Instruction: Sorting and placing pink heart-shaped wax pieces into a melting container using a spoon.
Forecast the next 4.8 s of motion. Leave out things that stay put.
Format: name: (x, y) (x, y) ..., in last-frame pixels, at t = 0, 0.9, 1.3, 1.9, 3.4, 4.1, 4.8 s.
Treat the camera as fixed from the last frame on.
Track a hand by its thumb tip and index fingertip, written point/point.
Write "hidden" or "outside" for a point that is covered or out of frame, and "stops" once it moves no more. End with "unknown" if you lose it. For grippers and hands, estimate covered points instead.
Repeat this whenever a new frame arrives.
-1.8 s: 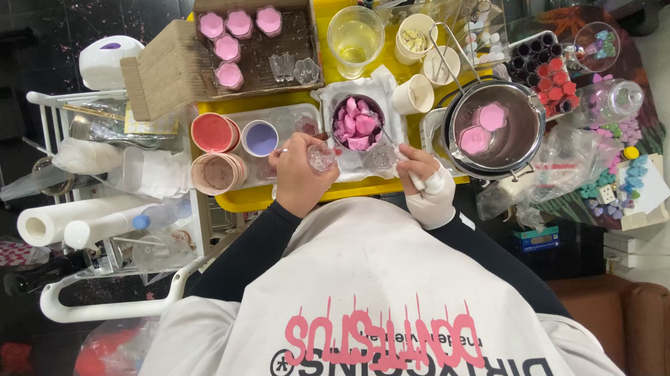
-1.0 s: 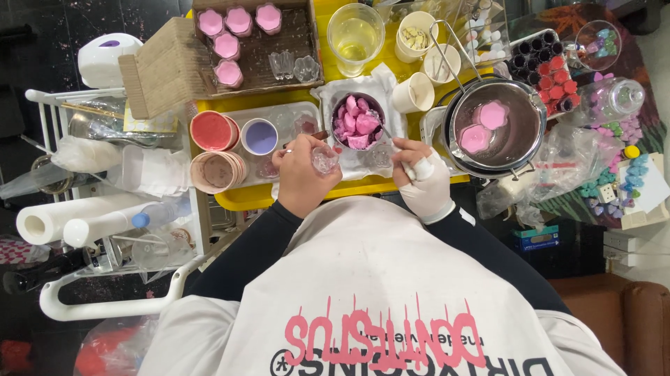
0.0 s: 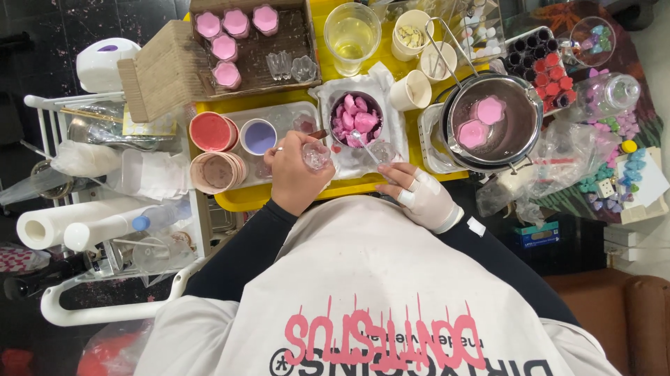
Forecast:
metal spoon with white wrapped handle: (380, 166) (370, 181) (391, 179) (384, 178) (391, 182) (393, 169) (402, 154)
right hand: (396, 194)/(381, 185) (382, 215)/(366, 204) (399, 204)/(393, 197) (394, 200)/(391, 196) (404, 210)/(396, 201) (405, 182)/(406, 178) (406, 171)/(407, 170)

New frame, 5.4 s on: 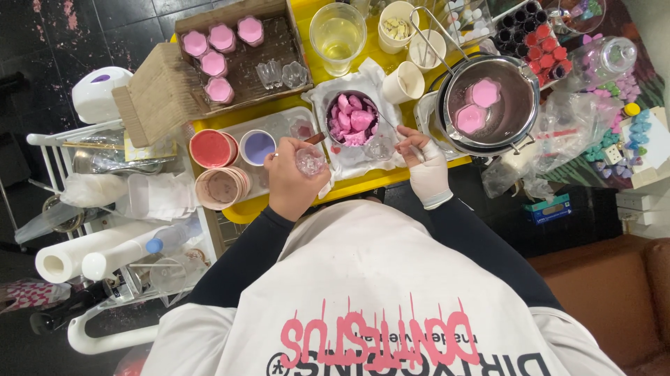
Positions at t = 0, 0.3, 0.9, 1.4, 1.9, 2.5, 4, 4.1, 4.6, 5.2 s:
small clear flower-shaped glass cup: (310, 161) (309, 161) (309, 160) (309, 159) (308, 160) (306, 158) (309, 158) (310, 159) (319, 162) (341, 164)
metal spoon with white wrapped handle: (401, 136) (404, 137) (400, 141) (400, 148) (387, 153) (391, 155) (411, 165) (414, 164) (407, 149) (373, 181)
left hand: (326, 169)/(308, 147) (326, 167)/(309, 147) (326, 167)/(308, 146) (325, 167)/(307, 145) (326, 166)/(306, 144) (323, 165)/(305, 145) (327, 165)/(309, 144) (327, 166)/(310, 145) (333, 168)/(319, 148) (350, 166)/(342, 147)
right hand: (401, 149)/(402, 145) (405, 152)/(404, 152) (398, 165)/(398, 163) (405, 162)/(406, 157) (393, 170)/(389, 164) (398, 173)/(396, 170) (425, 188)/(427, 186) (430, 181)/(432, 178) (414, 177)/(426, 164) (387, 202)/(396, 198)

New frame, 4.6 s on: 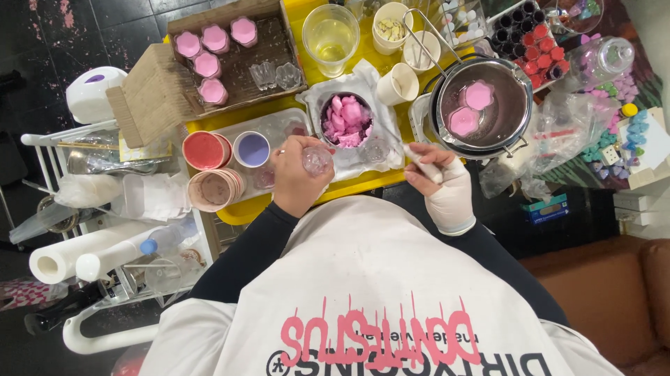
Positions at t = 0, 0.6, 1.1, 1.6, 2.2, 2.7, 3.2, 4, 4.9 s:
small clear flower-shaped glass cup: (317, 161) (339, 163) (327, 157) (320, 164) (319, 167) (321, 154) (319, 138) (313, 135) (296, 146)
metal spoon with white wrapped handle: (405, 148) (372, 179) (363, 174) (353, 178) (357, 178) (373, 155) (367, 143) (384, 145) (390, 154)
left hand: (330, 167)/(317, 147) (347, 164)/(340, 146) (341, 161)/(324, 136) (337, 163)/(317, 142) (333, 162)/(322, 145) (328, 148)/(322, 134) (321, 135)/(315, 125) (321, 140)/(306, 120) (308, 149)/(290, 134)
right hand: (411, 176)/(423, 163) (386, 200)/(394, 196) (371, 194)/(388, 192) (365, 199)/(382, 202) (371, 198)/(386, 198) (395, 164)/(416, 156) (392, 136)/(407, 137) (415, 135)/(429, 137) (399, 173)/(400, 156)

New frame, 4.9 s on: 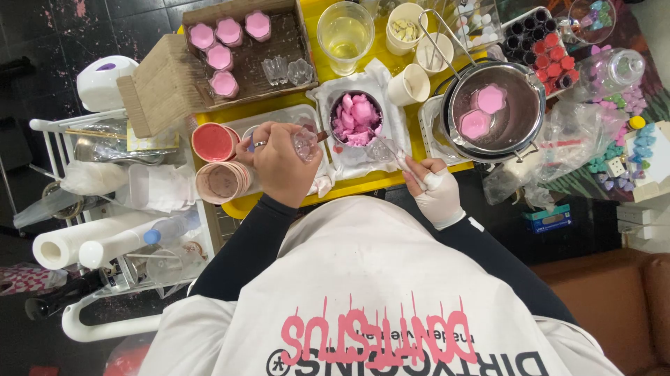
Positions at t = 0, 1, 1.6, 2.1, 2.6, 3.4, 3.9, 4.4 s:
small clear flower-shaped glass cup: (305, 144) (305, 147) (305, 148) (312, 153) (326, 158) (322, 153) (315, 152) (316, 151)
metal spoon with white wrapped handle: (397, 157) (396, 158) (393, 160) (390, 154) (387, 177) (362, 177) (355, 180) (347, 185)
left hand: (316, 148)/(299, 132) (318, 150)/(299, 133) (319, 150)/(298, 134) (319, 156)/(311, 140) (340, 165)/(323, 139) (332, 145)/(321, 135) (333, 145)/(313, 132) (333, 154)/(314, 132)
right hand: (405, 177)/(406, 160) (403, 176)/(404, 162) (400, 178)/(400, 166) (406, 171)/(400, 160) (409, 189)/(418, 178) (376, 198)/(377, 195) (372, 197)/(373, 193) (361, 214)/(360, 204)

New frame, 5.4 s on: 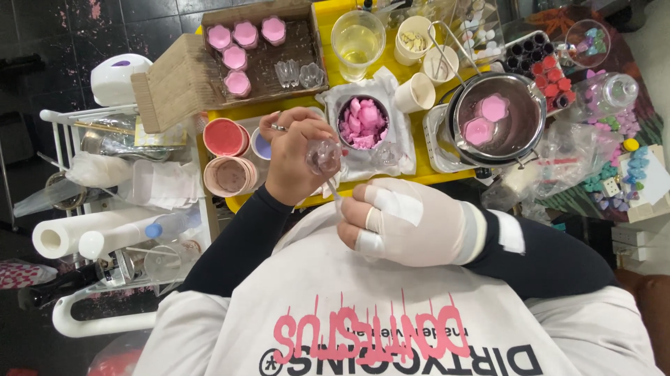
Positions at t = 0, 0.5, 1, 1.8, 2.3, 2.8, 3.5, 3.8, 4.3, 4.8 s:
small clear flower-shaped glass cup: (323, 158) (332, 163) (337, 163) (338, 164) (333, 163) (339, 162) (339, 161) (339, 159) (338, 159) (333, 155)
metal spoon with white wrapped handle: (337, 198) (351, 201) (354, 204) (364, 190) (372, 174) (377, 183) (383, 177) (381, 178) (385, 175) (378, 165)
left hand: (346, 157)/(327, 137) (343, 160)/(338, 146) (342, 165)/(342, 147) (345, 175)/(344, 149) (341, 169)/(342, 147) (341, 169)/(345, 147) (343, 165)/(344, 142) (341, 165)/(342, 142) (341, 163)/(342, 140) (337, 155)/(337, 137)
right hand: (368, 245)/(345, 227) (392, 230)/(368, 230) (391, 230)/(376, 236) (392, 219)/(379, 213) (398, 201)/(393, 196) (393, 211)/(394, 201) (399, 205)/(405, 197) (395, 197)/(407, 192) (402, 193)/(410, 188) (396, 182)/(407, 179)

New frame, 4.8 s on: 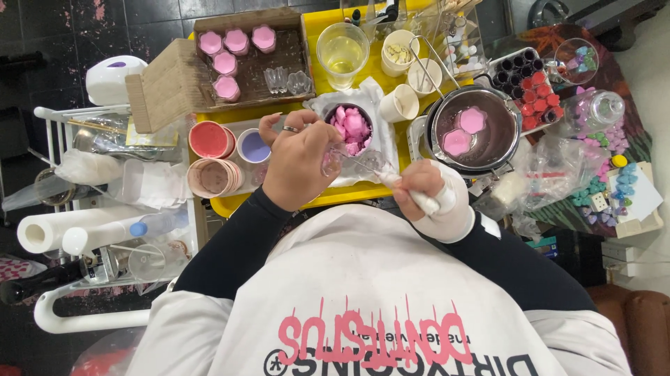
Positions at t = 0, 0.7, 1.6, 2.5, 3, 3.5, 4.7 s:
small clear flower-shaped glass cup: (333, 162) (329, 154) (329, 160) (326, 155) (319, 158) (317, 159) (324, 173)
metal spoon with white wrapped handle: (378, 172) (373, 162) (374, 173) (367, 168) (376, 159) (368, 174) (360, 168)
left hand: (337, 162)/(338, 144) (326, 146)/(329, 138) (332, 156)/(331, 142) (328, 152)/(328, 140) (324, 153)/(318, 140) (328, 165)/(331, 146) (333, 182)/(335, 162)
right hand: (395, 190)/(406, 187) (399, 157)/(389, 166) (401, 180)/(407, 178) (386, 174)/(395, 175) (411, 154)/(413, 155) (390, 179)/(400, 180) (381, 165)/(385, 166)

